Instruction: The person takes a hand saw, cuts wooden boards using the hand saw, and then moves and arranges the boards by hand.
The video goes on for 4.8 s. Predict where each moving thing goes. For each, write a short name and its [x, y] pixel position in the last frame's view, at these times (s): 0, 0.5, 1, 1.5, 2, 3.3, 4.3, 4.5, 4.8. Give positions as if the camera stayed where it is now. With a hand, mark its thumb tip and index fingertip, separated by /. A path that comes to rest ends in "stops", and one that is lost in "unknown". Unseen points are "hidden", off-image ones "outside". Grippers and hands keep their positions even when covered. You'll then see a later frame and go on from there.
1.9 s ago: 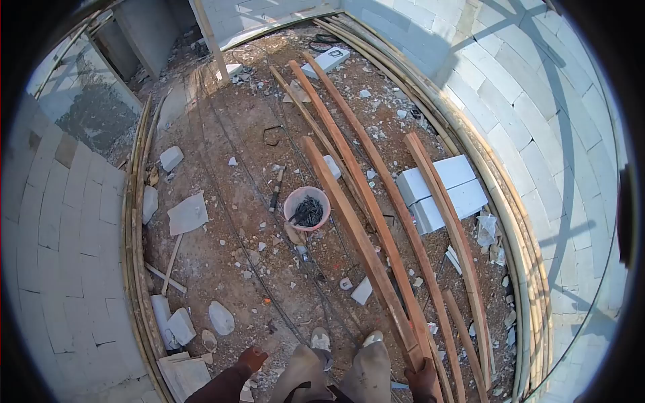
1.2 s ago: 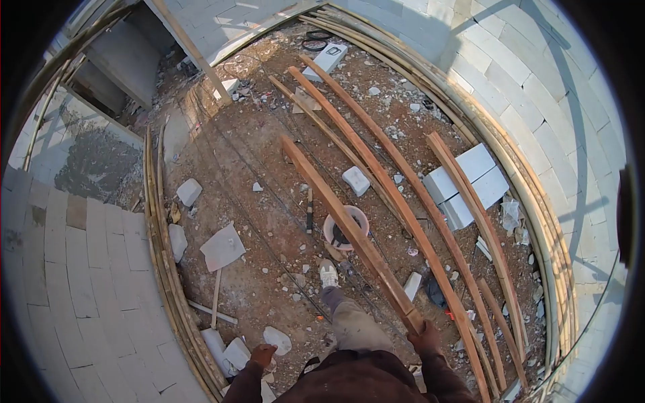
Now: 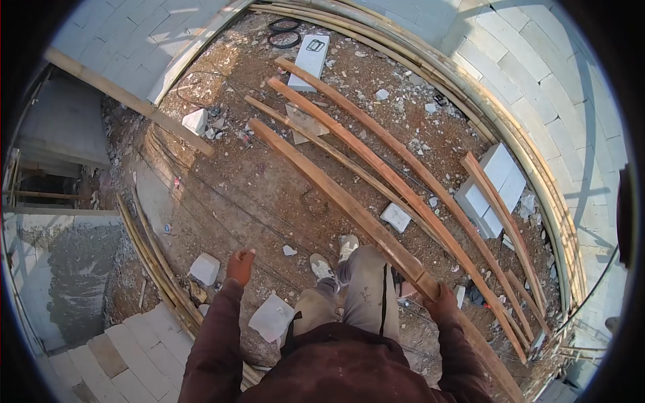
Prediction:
long reddish wooden beam: [383, 238] [374, 169] [365, 141] [351, 145] [352, 144] [337, 129] [321, 119] stops
left hand: [253, 252]/[251, 253] [345, 135]/[347, 151] [347, 120]/[348, 130] [341, 127]/[342, 138] [341, 128]/[342, 137] [327, 109]/[310, 117] [254, 130]/[248, 134] [258, 115]/[255, 118] [267, 85]/[266, 87]
right hand: [425, 300]/[439, 285] [437, 239]/[448, 225] [422, 195]/[427, 181] [403, 197]/[408, 187] [404, 193]/[410, 182] [391, 175]/[397, 166] [330, 130]/[336, 120] stops

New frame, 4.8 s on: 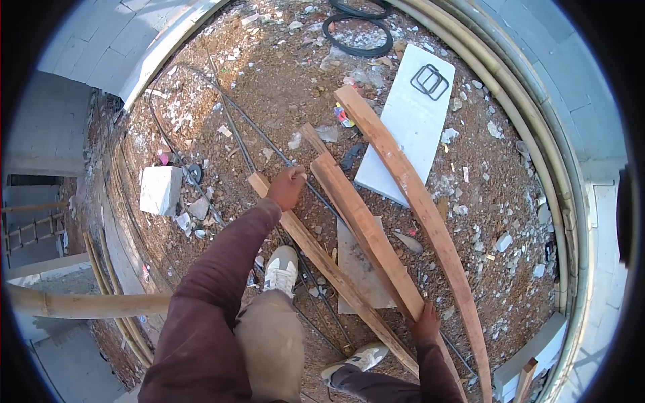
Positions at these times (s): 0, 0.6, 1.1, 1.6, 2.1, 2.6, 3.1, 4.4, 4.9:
long reddish wooden beam: [397, 277] [367, 226] [368, 224] [369, 225] [369, 224] [369, 224] [370, 225] hidden [456, 399]
left hand: [305, 178]/[303, 173] [308, 163]/[313, 159] stops

